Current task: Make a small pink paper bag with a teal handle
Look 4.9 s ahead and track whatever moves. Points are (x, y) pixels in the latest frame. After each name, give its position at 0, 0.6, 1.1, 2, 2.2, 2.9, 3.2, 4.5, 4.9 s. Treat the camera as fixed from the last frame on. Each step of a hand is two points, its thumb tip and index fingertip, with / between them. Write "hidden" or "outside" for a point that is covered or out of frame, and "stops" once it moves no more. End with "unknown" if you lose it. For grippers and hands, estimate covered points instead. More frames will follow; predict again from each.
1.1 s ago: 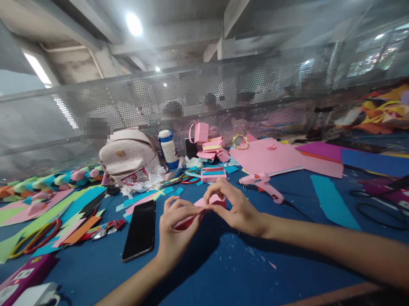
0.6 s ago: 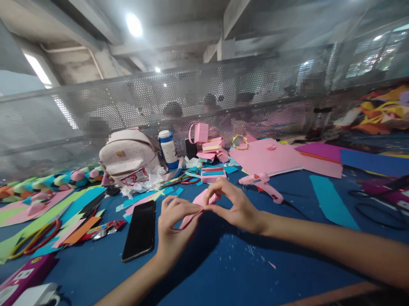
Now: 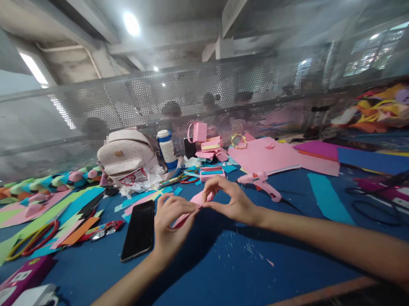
pink paper bag: (194, 207) (193, 203) (200, 215) (204, 214) (204, 219) (204, 231) (205, 214) (214, 214) (205, 237)
left hand: (197, 210)/(200, 212) (185, 194)/(188, 197) (194, 199)/(194, 199) (198, 211)/(195, 214) (199, 212)/(193, 217) (194, 229)/(186, 226) (201, 212)/(199, 213) (208, 214)/(199, 188) (201, 217)/(216, 198)
right hand: (203, 204)/(205, 192) (208, 184)/(205, 164) (202, 200)/(204, 200) (210, 207)/(213, 205) (208, 211)/(212, 208) (212, 226)/(217, 216) (211, 203)/(213, 203) unknown

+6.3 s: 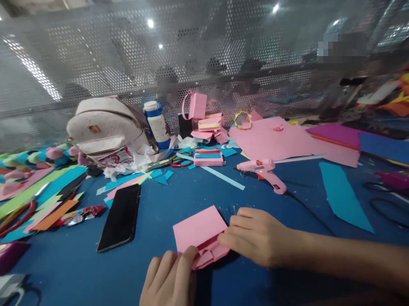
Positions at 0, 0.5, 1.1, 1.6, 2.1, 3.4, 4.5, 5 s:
pink paper bag: (203, 238) (198, 236) (199, 240) (203, 254) (187, 186) (200, 183) (192, 191) (196, 202)
left hand: (187, 261)/(195, 249) (187, 256)/(185, 244) (191, 242)/(187, 218) (214, 267)/(206, 233) (199, 183)/(183, 169) (183, 182)/(184, 172) (187, 185)/(188, 184) (193, 189)/(194, 190)
right hand: (231, 240)/(222, 240) (219, 238)/(219, 235) (207, 225)/(201, 214) (212, 238)/(202, 215) (187, 219)/(193, 166) (209, 184)/(202, 166) (216, 180)/(203, 169) (206, 191)/(200, 184)

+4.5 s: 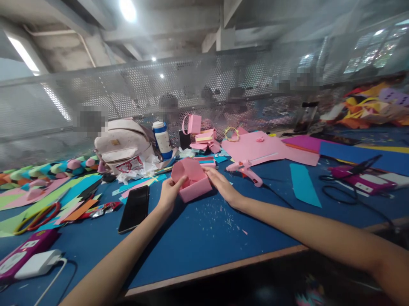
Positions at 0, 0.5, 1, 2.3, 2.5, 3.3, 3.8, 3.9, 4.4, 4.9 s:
pink paper bag: (192, 181) (195, 189) (196, 199) (198, 192) (197, 192) stops
left hand: (188, 176)/(189, 179) (193, 179)/(193, 182) (191, 194)/(197, 186) (194, 197)/(198, 178) (193, 200)/(197, 178) (191, 190)/(195, 184) (192, 190)/(196, 185) (191, 188)/(197, 185) (194, 190)/(196, 177) (191, 183)/(182, 167)
right hand: (207, 171)/(199, 166) (201, 179)/(197, 178) (204, 186)/(203, 187) (201, 190)/(192, 180) (200, 198)/(191, 182) (200, 189)/(195, 182) (202, 183)/(197, 186) (202, 183)/(195, 183) (199, 192)/(192, 179) (200, 182)/(198, 168)

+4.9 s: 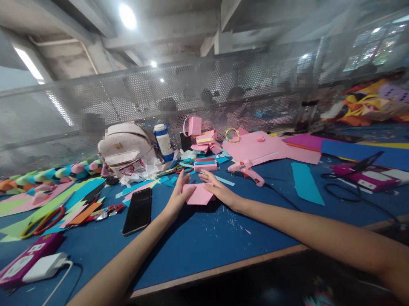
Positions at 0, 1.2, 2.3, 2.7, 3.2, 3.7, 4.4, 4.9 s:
teal paper strip: hidden hidden hidden hidden (175, 148) (209, 140) (192, 164) (199, 175)
pink hot glue gun: (247, 170) (247, 170) (247, 170) (246, 169) (253, 164) stops
left hand: (194, 184)/(184, 169) (187, 177)/(195, 175) (189, 175)/(193, 176) (185, 161)/(184, 160) (176, 149)/(175, 149) (191, 132)/(189, 126) (171, 168)/(170, 167) (178, 191)/(177, 190)
right hand: (202, 183)/(200, 169) (206, 203)/(193, 180) (268, 184)/(273, 190) (251, 179)/(258, 180) (260, 171)/(268, 177) (225, 157)/(219, 131) (217, 163)/(215, 163) (222, 177)/(220, 176)

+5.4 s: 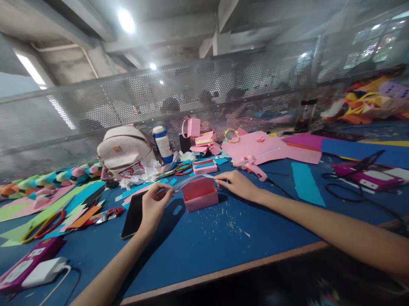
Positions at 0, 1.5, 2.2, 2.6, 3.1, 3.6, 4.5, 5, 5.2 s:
pink paper bag: (200, 195) (200, 190) (197, 184) (196, 184) (197, 189) (199, 188) (199, 190) stops
teal paper strip: (196, 177) (194, 174) (209, 168) (208, 170) (201, 184) (203, 180) (207, 182) (193, 188) (193, 187)
left hand: (175, 189)/(172, 189) (185, 192)/(184, 194) (184, 181)/(182, 179) (185, 184)/(183, 184) (185, 184)/(183, 185) (182, 182)/(181, 183) (183, 186)/(177, 188) (184, 183)/(188, 186) (190, 189)/(183, 185)
right hand: (217, 181)/(212, 185) (212, 183)/(214, 182) (211, 177)/(206, 168) (206, 180)/(206, 170) (205, 183)/(210, 182) (209, 181)/(210, 175) (210, 180)/(209, 176) (208, 182)/(214, 184) (209, 181)/(212, 183)

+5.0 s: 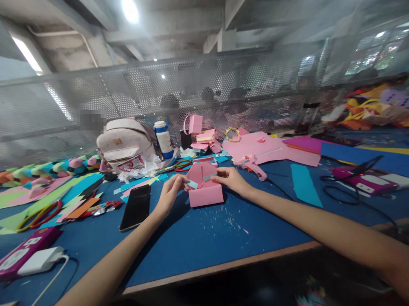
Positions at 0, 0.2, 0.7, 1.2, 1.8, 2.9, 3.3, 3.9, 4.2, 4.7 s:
pink paper bag: (204, 187) (203, 187) (201, 187) (201, 188) (199, 190) (199, 188) (197, 188) (201, 191) (202, 197) (202, 200)
teal paper strip: (194, 184) (194, 183) (206, 179) (207, 181) (210, 180) (207, 177) (220, 163) hidden hidden hidden
left hand: (186, 178)/(189, 182) (191, 184)/(184, 181) (191, 185)/(185, 184) (190, 184)/(186, 183) (191, 185)/(184, 186) (188, 182)/(185, 176) (190, 183)/(189, 181) (195, 188)/(193, 188) (198, 197)/(195, 198) (195, 197)/(188, 194)
right hand: (210, 178)/(215, 181) (210, 178)/(213, 181) (210, 177)/(210, 174) (210, 180)/(213, 177) (210, 178)/(210, 172) (211, 175)/(212, 179) (223, 161)/(226, 168) (210, 186)/(212, 189) (211, 194)/(216, 193) (211, 196)/(215, 187)

